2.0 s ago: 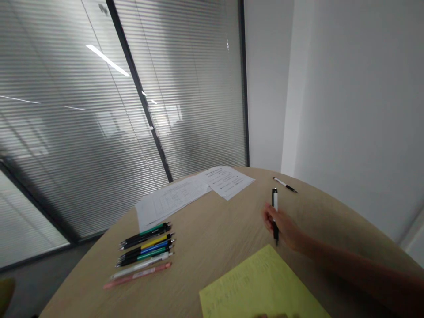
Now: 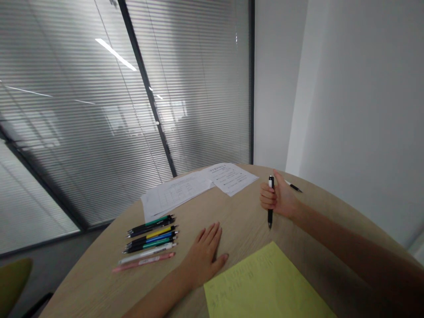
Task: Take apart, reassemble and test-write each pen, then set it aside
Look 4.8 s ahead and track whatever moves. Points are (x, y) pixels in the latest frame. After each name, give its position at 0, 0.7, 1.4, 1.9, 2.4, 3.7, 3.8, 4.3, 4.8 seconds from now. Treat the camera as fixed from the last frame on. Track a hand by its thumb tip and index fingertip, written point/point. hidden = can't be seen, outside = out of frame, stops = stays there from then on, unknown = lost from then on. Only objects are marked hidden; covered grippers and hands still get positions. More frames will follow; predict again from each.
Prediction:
white pen with black grip: (271, 201) (272, 202) (279, 200) (284, 196) hidden (285, 184) stops
right hand: (272, 172)/(275, 192) (268, 175)/(276, 191) (263, 193)/(269, 193) (274, 190)/(274, 193) unknown

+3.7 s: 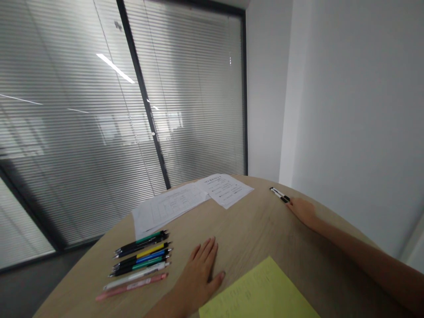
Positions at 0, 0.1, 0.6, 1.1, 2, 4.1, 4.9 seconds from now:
green pen with black grip: (143, 239) (143, 239) (143, 239) (143, 239) (143, 239) (144, 241) (173, 229)
left hand: (222, 275)/(218, 245) (222, 275)/(218, 245) (223, 275)/(218, 246) (224, 275)/(218, 246) (224, 281)/(219, 247) (149, 239)/(156, 236) (170, 201)/(173, 209)
right hand: (287, 204)/(291, 206) (287, 203)/(291, 206) (288, 202)/(292, 205) (290, 202)/(293, 205) (249, 243)/(242, 229) stops

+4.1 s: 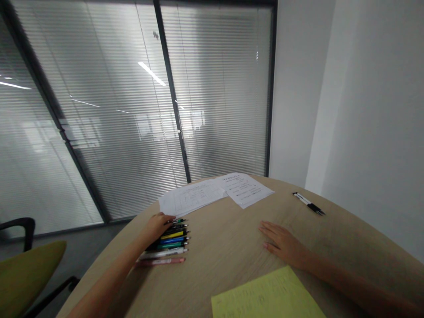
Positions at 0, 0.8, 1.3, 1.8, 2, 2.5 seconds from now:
green pen with black grip: (168, 224) (192, 217) (199, 227) stops
left hand: (171, 223)/(177, 221) (191, 192)/(193, 199) (196, 197)/(193, 210) (197, 194)/(192, 209) (195, 193)/(191, 209) (195, 195)/(188, 208)

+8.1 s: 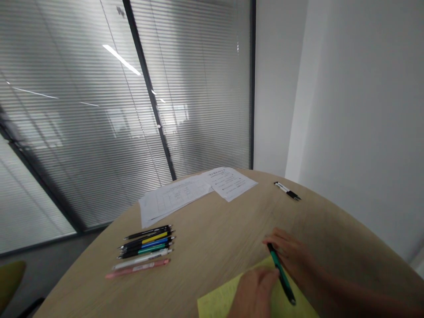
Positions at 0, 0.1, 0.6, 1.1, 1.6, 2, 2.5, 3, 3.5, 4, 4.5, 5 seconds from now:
green pen with black grip: (279, 269) (267, 264) (218, 231) (190, 223) (192, 224) (193, 225) (218, 228) (233, 218) (234, 225) stops
left hand: outside/(276, 271) (274, 310)/(258, 250) (220, 214)/(228, 219) (181, 195)/(184, 218) (180, 196)/(184, 220) (181, 197)/(185, 220) (205, 210)/(212, 219) (220, 227)/(218, 220) (220, 229)/(216, 239) (222, 235)/(221, 222) (221, 229)/(219, 243) (219, 227)/(216, 241)
right hand: (272, 249)/(262, 249) (269, 250)/(261, 248) (244, 256)/(231, 237) (262, 209)/(257, 205) (259, 212)/(255, 210) (258, 214)/(254, 213) unknown

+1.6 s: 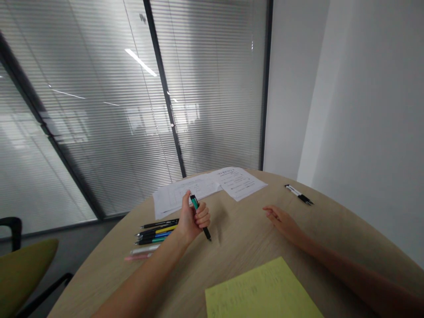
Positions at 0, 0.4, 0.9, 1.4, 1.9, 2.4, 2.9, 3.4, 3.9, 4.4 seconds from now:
green pen with black grip: (201, 218) (202, 219) (226, 224) (242, 216) (242, 223) (240, 221) (241, 225) stops
left hand: (191, 191)/(195, 213) (192, 192)/(196, 213) (215, 206)/(221, 215) (228, 223)/(227, 217) (228, 225)/(223, 235) (230, 232)/(229, 219) (229, 225)/(226, 239) (227, 223)/(224, 237) (230, 233)/(228, 229) (227, 225)/(227, 232)

